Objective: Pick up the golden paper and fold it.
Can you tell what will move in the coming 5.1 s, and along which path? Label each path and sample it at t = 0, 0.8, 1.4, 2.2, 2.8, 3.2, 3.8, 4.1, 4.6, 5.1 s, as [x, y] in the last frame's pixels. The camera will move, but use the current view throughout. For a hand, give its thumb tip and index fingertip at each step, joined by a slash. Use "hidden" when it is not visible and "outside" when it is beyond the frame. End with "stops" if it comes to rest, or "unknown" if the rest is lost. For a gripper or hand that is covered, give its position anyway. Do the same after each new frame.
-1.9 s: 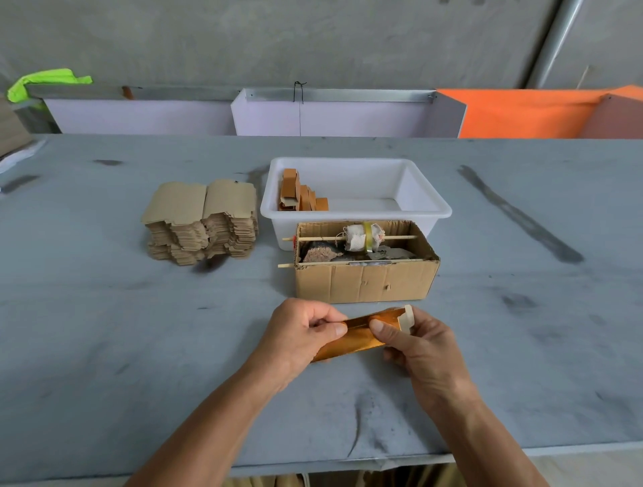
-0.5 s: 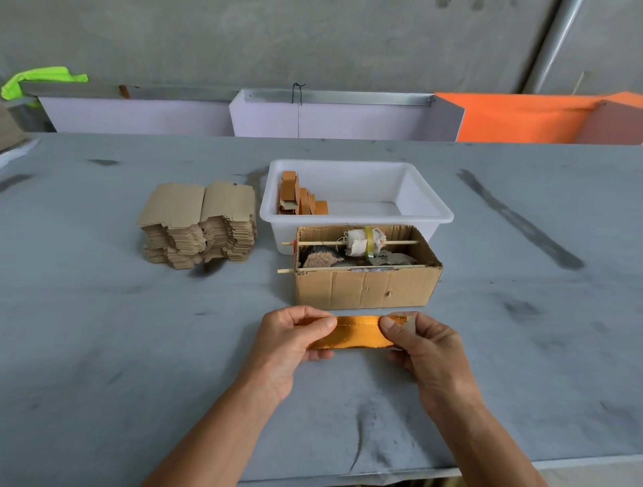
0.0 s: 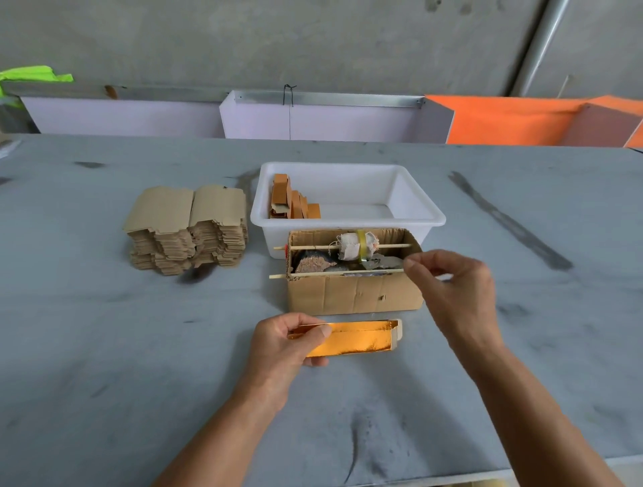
golden paper box blank: [347, 338] [362, 332] [363, 331] [364, 334] [367, 329] [376, 319] [378, 321] stops
left hand: [329, 326]/[329, 327] [346, 318]/[350, 316] [348, 316]/[353, 314] [348, 319]/[352, 319] [351, 315]/[356, 315] [359, 303]/[365, 298] [362, 304]/[364, 296] [364, 306]/[366, 298] stops
right hand: [405, 258]/[403, 263] [366, 266]/[386, 257] [361, 270]/[375, 257] [352, 265]/[376, 249] [368, 261]/[376, 253] [372, 262]/[377, 257] [377, 257]/[380, 256] [379, 268]/[385, 268] [376, 290]/[380, 293] [374, 288]/[380, 299]

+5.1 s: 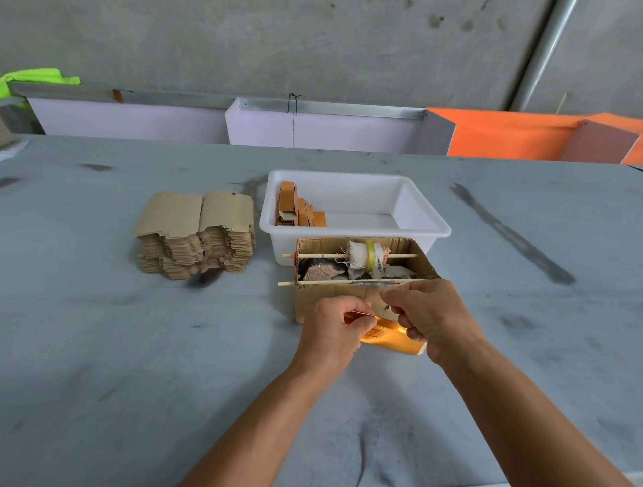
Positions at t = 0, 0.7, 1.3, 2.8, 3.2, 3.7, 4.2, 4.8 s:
piece of clear tape: [375, 298] [378, 307] [376, 328] [374, 331] hidden hidden hidden hidden
left hand: [374, 317]/[374, 307] [375, 320]/[378, 314] [359, 328]/[368, 328] [365, 348]/[370, 329] [358, 349]/[378, 306] [358, 350]/[377, 326] [365, 344]/[381, 332] [370, 339]/[383, 330]
right hand: [382, 297]/[388, 309] [389, 295]/[390, 316] [384, 331]/[388, 348] [373, 344]/[394, 367] [372, 347]/[372, 361] [373, 347]/[382, 360] [370, 337]/[375, 355] [366, 331]/[372, 353]

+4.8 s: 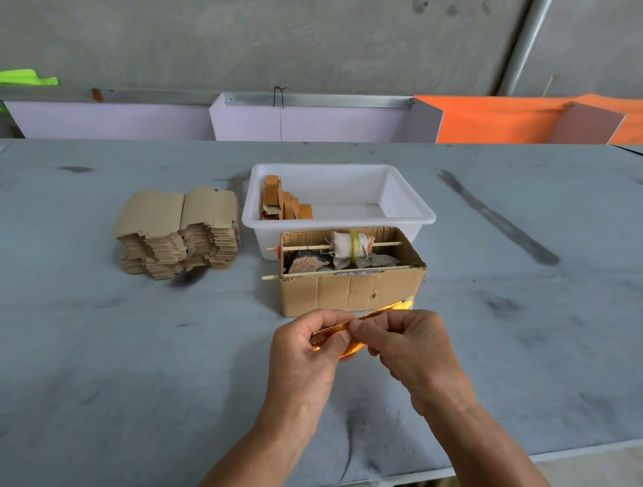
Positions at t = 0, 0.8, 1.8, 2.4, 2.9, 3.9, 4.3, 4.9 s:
golden paper box blank: [357, 330] [354, 329] [354, 330] [358, 327] [360, 318] [343, 291] [320, 236] [294, 185]
left hand: [353, 328]/[364, 318] [343, 332]/[344, 313] [342, 323]/[337, 318] [347, 344]/[337, 316] [325, 317]/[330, 317] [323, 294]/[325, 294] [310, 253]/[306, 248] [285, 209]/[281, 203]
right hand: [349, 320]/[356, 342] [346, 330]/[370, 343] [351, 332]/[358, 337] [358, 337]/[362, 335] [372, 299]/[363, 309] [347, 276]/[351, 286] [320, 234]/[329, 244] [298, 201]/[298, 202]

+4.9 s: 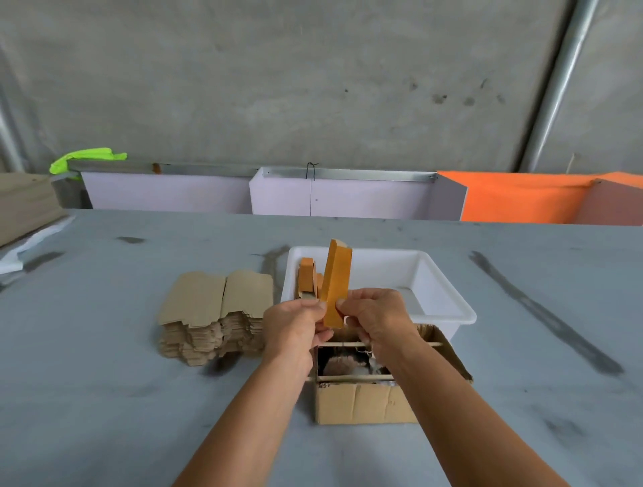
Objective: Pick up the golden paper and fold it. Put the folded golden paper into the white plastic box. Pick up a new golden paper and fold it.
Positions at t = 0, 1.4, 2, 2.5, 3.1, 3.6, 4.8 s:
golden paper box blank: [335, 284] [305, 277] stops
golden paper box blank: hidden [244, 281] [240, 281] [236, 284] [281, 272] [355, 387] outside
left hand: [324, 306]/[321, 301] [279, 307]/[285, 290] [221, 329]/[229, 310] [204, 329]/[212, 303] [210, 263]/[234, 275] [313, 354]/[321, 356] outside
right hand: [337, 299]/[338, 301] [318, 279]/[311, 282] [241, 314]/[240, 302] [243, 310]/[243, 310] [323, 263]/[319, 283] [392, 371]/[397, 377] outside

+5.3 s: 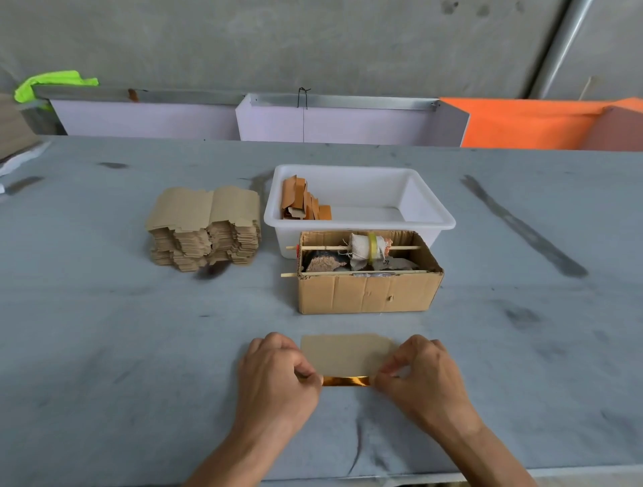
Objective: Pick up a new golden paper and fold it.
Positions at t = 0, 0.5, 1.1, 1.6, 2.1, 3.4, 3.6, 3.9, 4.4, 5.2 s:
golden paper box blank: [348, 360] [346, 360] [347, 359] [347, 359] [348, 357] [340, 371] [336, 376] [339, 375] [339, 378] [349, 381]
left hand: [317, 370]/[318, 385] [322, 366]/[307, 377] [305, 365]/[299, 370] [331, 403]/[338, 393] [329, 399]/[334, 387] [323, 343]/[312, 325] [322, 352]/[313, 341] [323, 358]/[329, 343] [323, 347]/[328, 348] [312, 392]/[317, 395]
right hand: [373, 370]/[380, 378] [362, 377]/[387, 373] [377, 375]/[385, 371] [393, 389]/[377, 387] [390, 392]/[365, 377] [366, 345]/[360, 343] [367, 352]/[362, 340] [363, 338]/[346, 329] [368, 351]/[359, 356] [386, 385]/[367, 384]

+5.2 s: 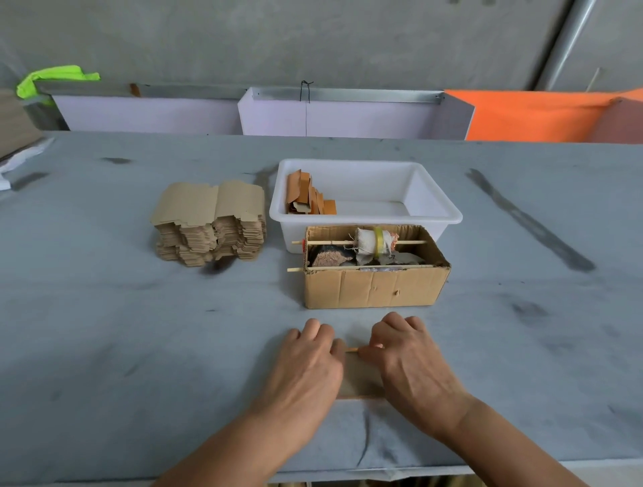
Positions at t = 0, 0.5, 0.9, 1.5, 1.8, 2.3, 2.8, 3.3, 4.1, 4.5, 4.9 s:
golden paper box blank: [357, 375] [355, 372] [354, 372] [346, 371] [344, 365] [346, 383] [358, 377] [356, 378] [373, 327] [366, 334] [362, 325]
left hand: [320, 385]/[325, 389] [302, 386]/[313, 371] [297, 355]/[329, 330] [309, 361]/[318, 354] [316, 346]/[317, 355] [328, 356]/[327, 345] [331, 358]/[347, 346] [337, 362]/[340, 352] [330, 313]/[335, 302] [331, 302]/[334, 308] [326, 296]/[332, 306]
right hand: [393, 379]/[374, 378] [415, 372]/[387, 362] [413, 370]/[387, 351] [387, 385]/[382, 389] [401, 368]/[392, 371] [402, 382]/[397, 385] [399, 358]/[397, 324] [398, 355]/[384, 339] [412, 342]/[414, 357] [408, 332]/[405, 346] [408, 325]/[403, 319]

